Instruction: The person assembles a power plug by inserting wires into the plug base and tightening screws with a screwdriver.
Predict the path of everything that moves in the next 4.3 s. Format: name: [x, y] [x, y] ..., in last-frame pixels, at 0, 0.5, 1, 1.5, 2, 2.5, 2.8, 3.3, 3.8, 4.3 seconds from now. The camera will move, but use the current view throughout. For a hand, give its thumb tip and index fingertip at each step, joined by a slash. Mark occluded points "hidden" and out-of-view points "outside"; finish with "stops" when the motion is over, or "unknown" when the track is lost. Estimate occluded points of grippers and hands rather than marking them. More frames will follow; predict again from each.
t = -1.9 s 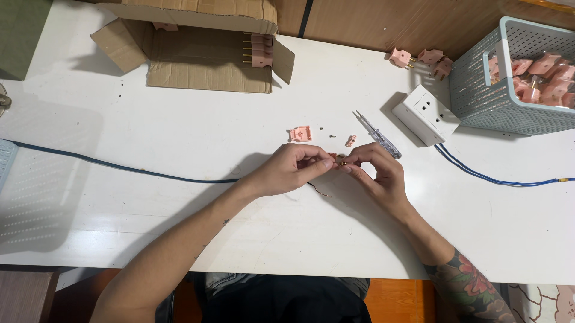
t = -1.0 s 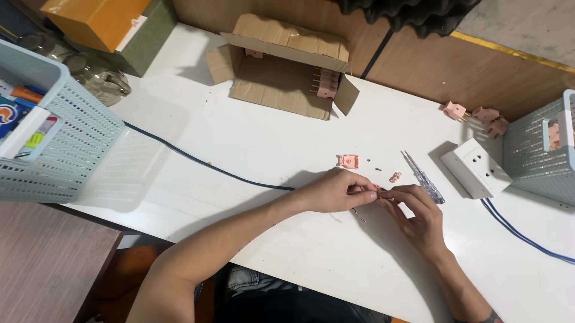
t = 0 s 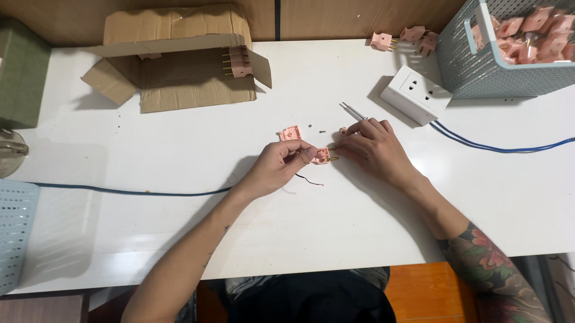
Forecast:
dark blue cable with stripped ends: [162, 194] [173, 189] stops
left hand: [316, 149]/[320, 160] [321, 152]/[323, 160] [321, 160]/[321, 163] stops
right hand: [339, 150]/[338, 143] [340, 153]/[339, 150] [336, 157]/[334, 153] [338, 161]/[334, 157] stops

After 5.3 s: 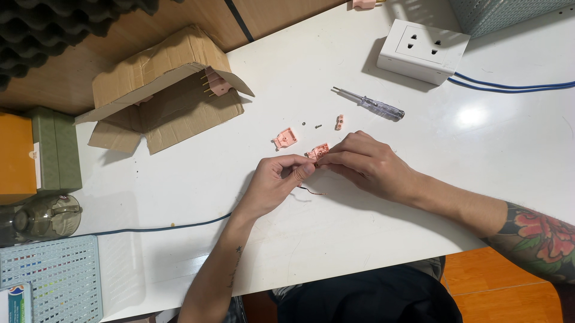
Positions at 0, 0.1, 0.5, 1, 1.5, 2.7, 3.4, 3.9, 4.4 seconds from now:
clear-handled screwdriver: [369, 104] [369, 104] [369, 104] [369, 104] [369, 104] [294, 105] [305, 143] [304, 146] [287, 159]
pink plug base: [318, 152] [318, 152] [318, 152] [315, 153] [315, 153] [313, 158] [306, 157] stops
dark blue cable with stripped ends: [179, 227] [179, 228] [177, 227] [174, 227] [168, 229] stops
right hand: [328, 165]/[323, 162] [327, 165]/[322, 163] [329, 160]/[324, 158] [320, 161]/[316, 156] [322, 163]/[318, 157] [310, 105]/[312, 91] [314, 127]/[291, 125] [306, 136]/[292, 130] [291, 152]/[277, 146]

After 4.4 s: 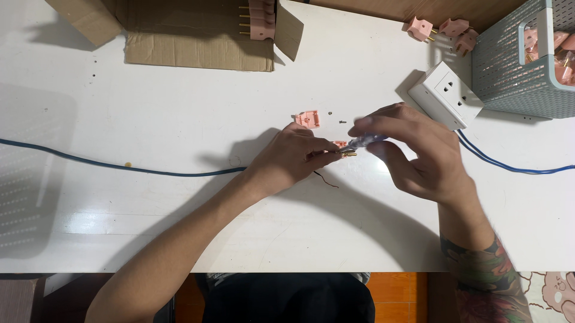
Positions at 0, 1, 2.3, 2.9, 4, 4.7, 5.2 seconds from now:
clear-handled screwdriver: [359, 143] [358, 152] [361, 151] hidden [381, 150] [417, 135] [399, 132]
pink plug base: [340, 147] [342, 150] [341, 152] hidden hidden [348, 145] [350, 134]
dark blue cable with stripped ends: [139, 170] [139, 171] [142, 172] [148, 167] [154, 165] [162, 154] [180, 130]
brass plug pin: [348, 153] [350, 155] [352, 155] hidden [357, 154] [345, 132] [341, 117]
left hand: [339, 155]/[336, 162] [337, 155]/[342, 155] [340, 157]/[337, 161] [333, 152]/[333, 159] [333, 152]/[321, 164] [335, 137]/[335, 120] [322, 123]/[329, 112]
right hand: [370, 137]/[366, 125] [383, 158]/[358, 144] [381, 143]/[351, 143] [361, 157]/[352, 148] [366, 160]/[363, 142] [363, 153]/[364, 144] [355, 150]/[354, 141]

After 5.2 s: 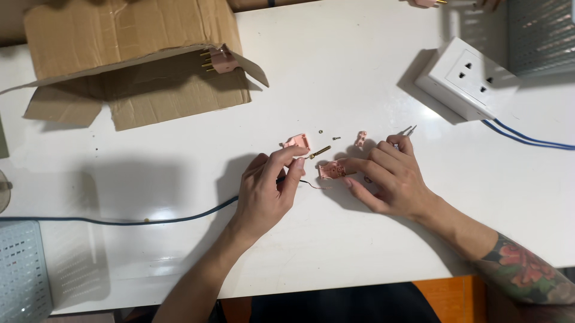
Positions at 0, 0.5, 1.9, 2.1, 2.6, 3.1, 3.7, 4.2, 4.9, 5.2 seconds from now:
clear-handled screwdriver: [392, 153] [392, 156] [384, 183] [381, 187] [382, 186] [382, 194] [384, 191] [384, 191] [379, 196] [376, 195]
pink plug base: [332, 170] [331, 177] [337, 188] [336, 189] [335, 190] [334, 192] [332, 197] [328, 192] [324, 191] [323, 190]
dark blue cable with stripped ends: [155, 223] [150, 235] [158, 244] [158, 241] [156, 244] [150, 242] [149, 245] [149, 236] stops
brass plug pin: [320, 152] [314, 143] [332, 172] [334, 173] [333, 175] [335, 179] [331, 179] [329, 178] hidden hidden
brass plug pin: hidden [348, 175] [338, 186] [338, 186] [339, 186] [341, 188] [347, 181] [345, 184] [341, 187] [340, 187]
left hand: [301, 162]/[306, 150] [317, 176]/[310, 173] [332, 189]/[333, 183] [332, 190]/[333, 182] [333, 193]/[335, 185] [335, 198]/[337, 188] [336, 211]/[337, 185] [326, 196]/[332, 188] [324, 198]/[330, 190] [321, 197]/[328, 191]
right hand: [343, 179]/[343, 167] [346, 179]/[349, 167] [348, 187]/[344, 183] [346, 188]/[340, 185] [348, 184]/[341, 180] [349, 186]/[345, 183] [352, 182]/[350, 179] [351, 185]/[348, 181] [346, 187]/[342, 183] [344, 187]/[341, 183]

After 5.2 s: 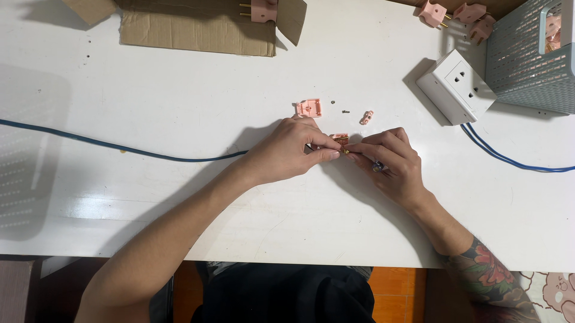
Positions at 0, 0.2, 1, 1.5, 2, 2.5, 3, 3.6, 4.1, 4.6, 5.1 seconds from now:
left hand: [331, 153]/[337, 151] [331, 153]/[335, 154] [332, 154]/[336, 153] [342, 161]/[336, 153] [341, 162]/[338, 153] [334, 156]/[334, 152] [335, 154]/[334, 150] stops

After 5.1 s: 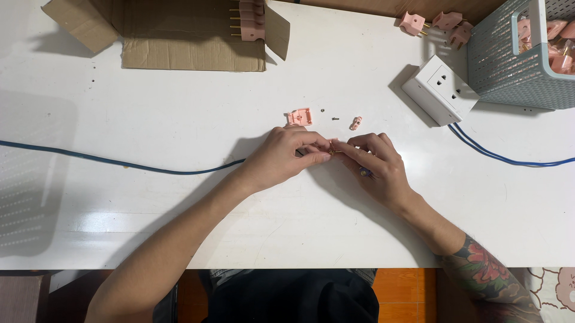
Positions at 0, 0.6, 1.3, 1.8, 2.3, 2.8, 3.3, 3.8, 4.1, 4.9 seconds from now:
clear-handled screwdriver: [368, 168] [367, 168] [366, 170] [365, 169] [368, 168] [371, 167] [371, 167] [371, 168] [371, 167] [389, 136]
right hand: [340, 152]/[335, 143] [341, 153]/[335, 146] [337, 155]/[335, 150] [337, 156]/[334, 151] [338, 157]/[334, 151] [342, 151]/[334, 147] [345, 152]/[335, 147] [344, 152]/[335, 147] [342, 154]/[334, 147] [403, 156]/[384, 126]

